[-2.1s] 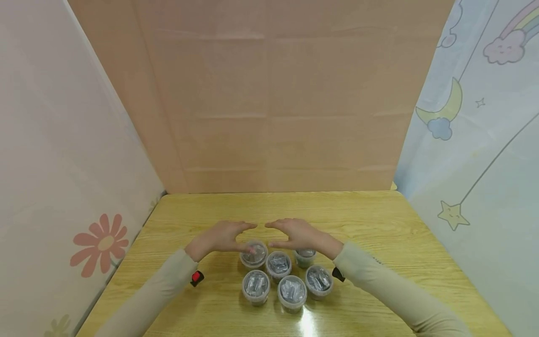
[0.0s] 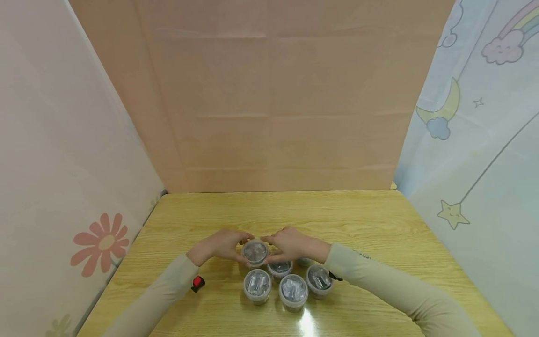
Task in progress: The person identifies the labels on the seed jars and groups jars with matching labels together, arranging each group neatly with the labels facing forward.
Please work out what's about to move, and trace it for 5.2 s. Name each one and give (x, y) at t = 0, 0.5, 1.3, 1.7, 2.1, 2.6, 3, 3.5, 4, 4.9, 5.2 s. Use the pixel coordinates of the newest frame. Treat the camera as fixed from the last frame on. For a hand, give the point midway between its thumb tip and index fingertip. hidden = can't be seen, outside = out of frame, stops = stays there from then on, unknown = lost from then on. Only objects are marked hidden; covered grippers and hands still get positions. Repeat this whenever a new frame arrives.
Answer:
clear plastic seed jar with pale label: (255, 254) (256, 251) (258, 244) (261, 241) (263, 239) (264, 231) (266, 228) (266, 228) (268, 227) stops
left hand: (255, 255) (256, 252) (258, 245) (262, 241) (262, 239) (262, 229) (264, 228) (264, 228) (263, 225) (264, 220) (263, 220)
right hand: (266, 254) (265, 252) (269, 243) (270, 239) (270, 238) (272, 230) (275, 226) (276, 228) (277, 227) (281, 220) (281, 220)

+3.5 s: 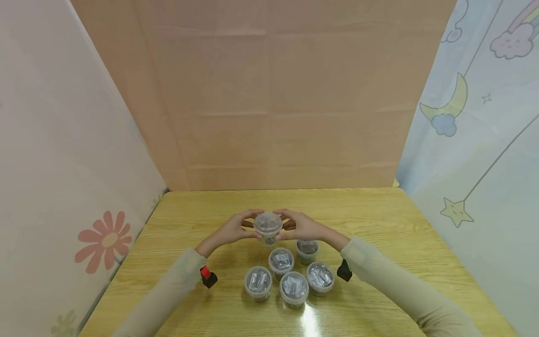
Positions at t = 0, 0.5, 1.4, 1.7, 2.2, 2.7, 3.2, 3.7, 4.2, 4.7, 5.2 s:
clear plastic seed jar with pale label: (268, 227) (270, 225) (271, 222) (271, 222) (271, 219) (272, 219) (273, 215) (273, 214) (275, 213) stops
left hand: (266, 227) (266, 223) (266, 218) (266, 218) (265, 216) (267, 215) (267, 212) (268, 211) (270, 209) stops
right hand: (279, 226) (280, 225) (283, 218) (283, 218) (284, 215) (285, 214) (286, 211) (285, 210) (287, 210) stops

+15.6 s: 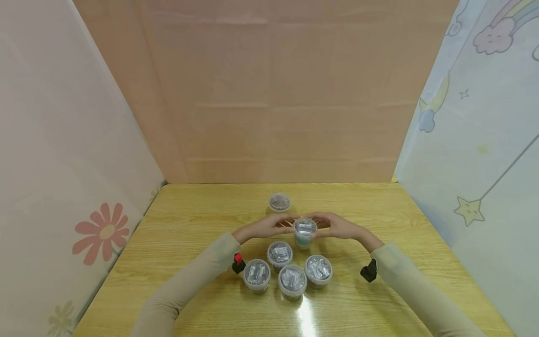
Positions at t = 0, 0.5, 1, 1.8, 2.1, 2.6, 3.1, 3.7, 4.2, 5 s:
clear plastic seed jar with teal label: (305, 232) (303, 226) (300, 219) (299, 219) (297, 217) (293, 212) (291, 209) (291, 209) (289, 212) (282, 213)
left hand: (302, 227) (301, 222) (298, 216) (294, 213) (294, 212) (291, 208) (289, 205) (288, 205) (288, 209) (282, 211)
right hand: (312, 230) (311, 223) (308, 216) (303, 214) (302, 211) (302, 206) (302, 206) (300, 207) (298, 210) (293, 210)

